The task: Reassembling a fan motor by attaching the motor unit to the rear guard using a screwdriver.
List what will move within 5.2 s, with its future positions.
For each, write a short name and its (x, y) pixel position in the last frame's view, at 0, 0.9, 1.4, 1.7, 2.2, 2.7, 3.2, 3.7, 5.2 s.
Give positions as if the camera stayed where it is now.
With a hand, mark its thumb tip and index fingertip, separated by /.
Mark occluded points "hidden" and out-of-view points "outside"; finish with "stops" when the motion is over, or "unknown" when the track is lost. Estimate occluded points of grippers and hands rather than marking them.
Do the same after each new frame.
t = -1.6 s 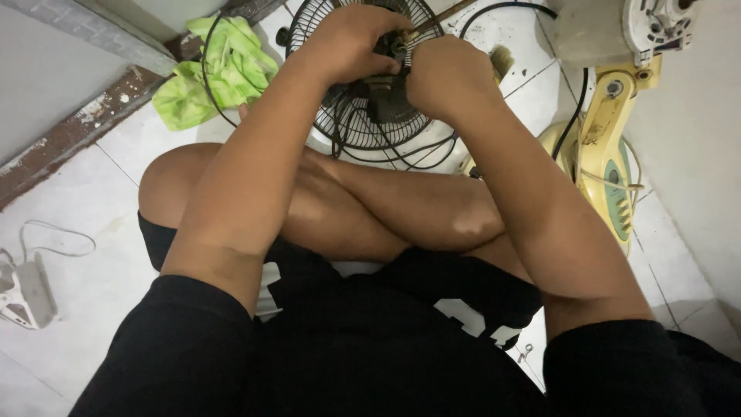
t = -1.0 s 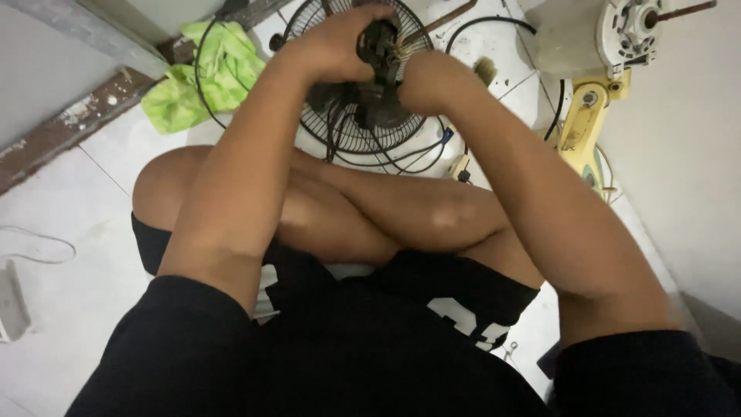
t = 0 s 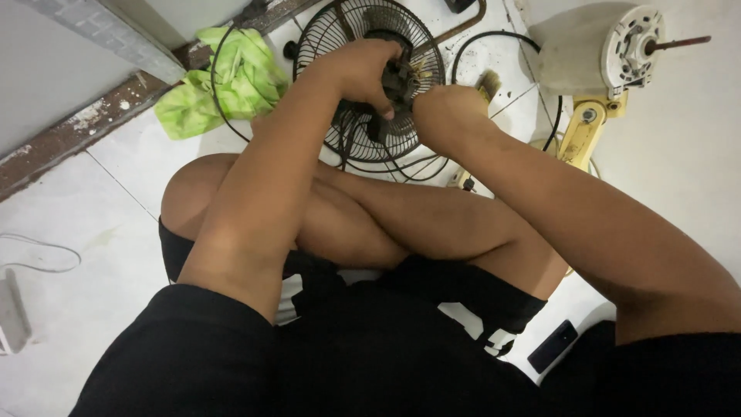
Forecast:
black fan with motor and wire guard: (375, 81) (387, 85) (392, 89) (391, 89) (379, 81) (393, 87) (400, 92) (408, 95) (432, 87)
black-handled screwdriver: hidden hidden hidden hidden hidden (424, 106) (424, 111) (420, 110) (464, 105)
left hand: (381, 121)/(394, 66) (373, 113)/(391, 54) (372, 116)/(389, 53) (378, 116)/(393, 62) (378, 120)/(395, 60) (377, 115)/(395, 55) (375, 116)/(393, 55) (376, 117)/(393, 56) (440, 97)/(427, 93)
right hand: (439, 125)/(443, 129) (432, 109)/(428, 97) (435, 108)/(442, 108) (430, 106)/(435, 108) (425, 118)/(428, 119) (433, 119)/(434, 113) (443, 128)/(441, 124) (435, 121)/(448, 128) (476, 115)/(472, 104)

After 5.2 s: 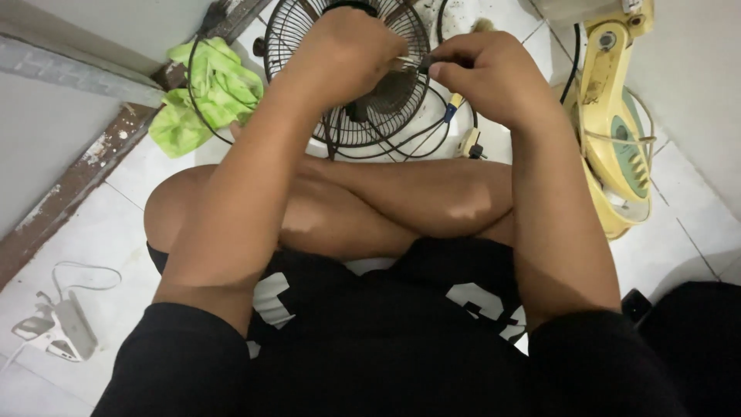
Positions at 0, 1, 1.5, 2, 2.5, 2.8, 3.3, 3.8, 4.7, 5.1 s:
black-handled screwdriver: (426, 64) (419, 43) (421, 47) (423, 49) (418, 49) (426, 54) (428, 59) (405, 81) (388, 78) (384, 76)
left hand: (396, 61)/(382, 60) (400, 9)/outside (398, 4)/outside (411, 9)/(421, 4) (407, 8)/(420, 9) (417, 12)/outside (416, 9)/(434, 14) (360, 33)/(354, 11) (360, 33)/(356, 17) (361, 32)/(356, 17)
right hand: (441, 73)/(437, 60) (428, 64)/(419, 48) (433, 67)/(426, 50) (434, 66)/(425, 53) (439, 52)/(430, 46) (444, 56)/(435, 49) (450, 54)/(433, 49) (418, 93)/(411, 76) (411, 90)/(404, 85) (408, 98)/(397, 85)

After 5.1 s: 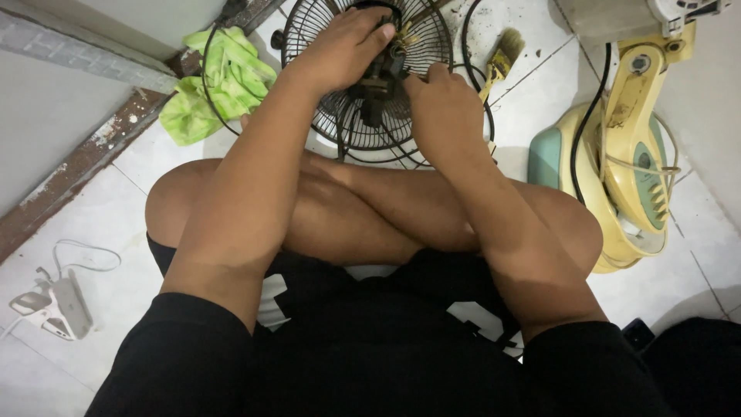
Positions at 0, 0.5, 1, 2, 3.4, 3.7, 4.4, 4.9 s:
black-handled screwdriver: (405, 78) (404, 78) (442, 83) (453, 29) (445, 54) (451, 51) (453, 48) (444, 87)
left hand: (386, 30)/(382, 13) (387, 30)/(384, 14) (392, 32)/outside outside (444, 31)/(444, 24) (456, 8)/outside (451, 24)/(464, 30) (399, 30)/outside
right hand: (428, 102)/(418, 88) (412, 110)/(409, 93) (463, 100)/(452, 78) (468, 63)/(476, 30) (464, 70)/(462, 58) (470, 65)/(468, 51) (459, 72)/(472, 48) (461, 101)/(457, 82)

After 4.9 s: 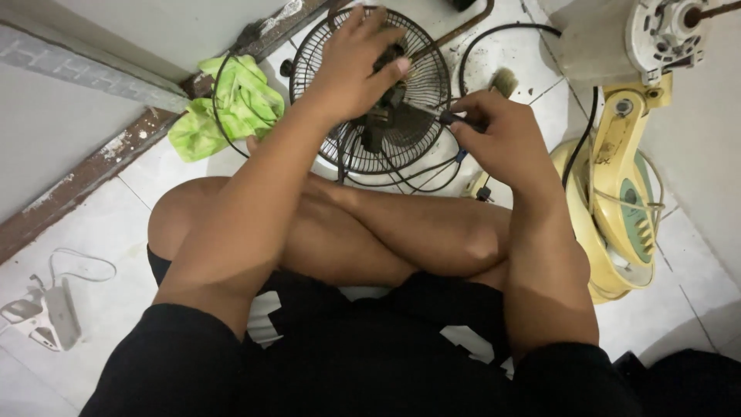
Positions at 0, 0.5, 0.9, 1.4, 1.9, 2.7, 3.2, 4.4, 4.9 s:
black fan with motor and wire guard: (373, 90) (376, 90) (375, 90) (375, 92) (371, 90) (355, 86) (343, 83) (360, 86) (381, 99)
black-handled screwdriver: (445, 117) (423, 117) (422, 118) (409, 114) (404, 111) hidden hidden hidden hidden
left hand: (405, 64)/(401, 31) (391, 52)/(398, 41) (391, 54)/(397, 44) (392, 54)/(397, 45) (390, 52)/(395, 56) (394, 44)/(389, 56) (400, 46)/(388, 54) (385, 51)/(385, 59) (385, 59)/(388, 68)
right hand: (460, 131)/(457, 113) (430, 129)/(431, 117) (432, 131)/(431, 117) (423, 130)/(419, 123) (413, 126)/(419, 120) (414, 112)/(421, 110) (417, 112)/(418, 109) (427, 110)/(428, 106) (415, 98)/(414, 84)

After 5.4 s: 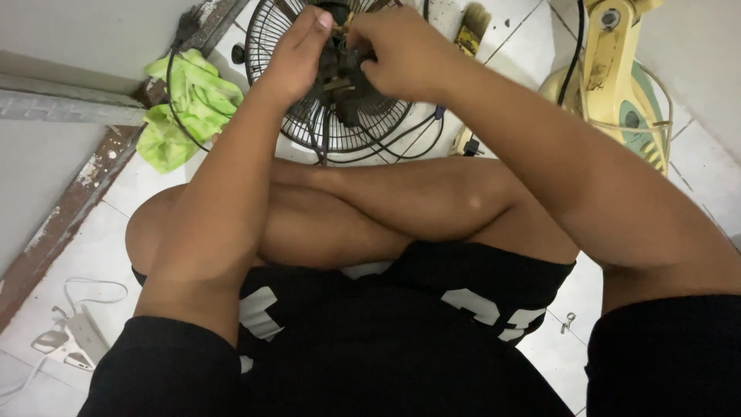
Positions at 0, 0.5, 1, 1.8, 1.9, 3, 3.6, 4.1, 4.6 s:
left hand: (323, 19)/(332, 30) (325, 20)/(331, 33) (325, 20)/(334, 10) (328, 24)/(338, 17) (330, 25)/(336, 9) (328, 21)/(333, 34) (354, 60)/(369, 35) (355, 71)/(359, 45) (357, 71)/(360, 48)
right hand: (372, 65)/(359, 47) (377, 59)/(375, 59) (373, 61)/(373, 62) (366, 69)/(389, 66) (378, 68)/(392, 70) (360, 68)/(362, 55) (372, 48)/(365, 4) (362, 55)/(365, 31) (361, 62)/(357, 45)

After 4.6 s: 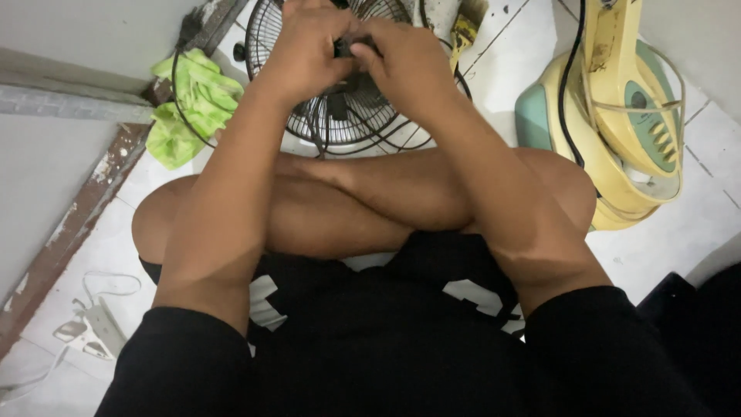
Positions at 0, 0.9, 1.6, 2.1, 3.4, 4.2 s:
black fan with motor and wire guard: (333, 60) (327, 64) (328, 65) (327, 64) (319, 66) (320, 66)
black-handled screwdriver: (347, 46) (340, 56) (360, 67) (347, 62) hidden hidden
left hand: (358, 61)/(360, 38) (349, 79)/(362, 46) (312, 91)/(330, 25) stops
right hand: (361, 52)/(356, 35) (360, 72)/(345, 45) (366, 80)/(363, 65) (349, 63)/(374, 46) (368, 72)/(364, 62) (371, 78)/(393, 77)

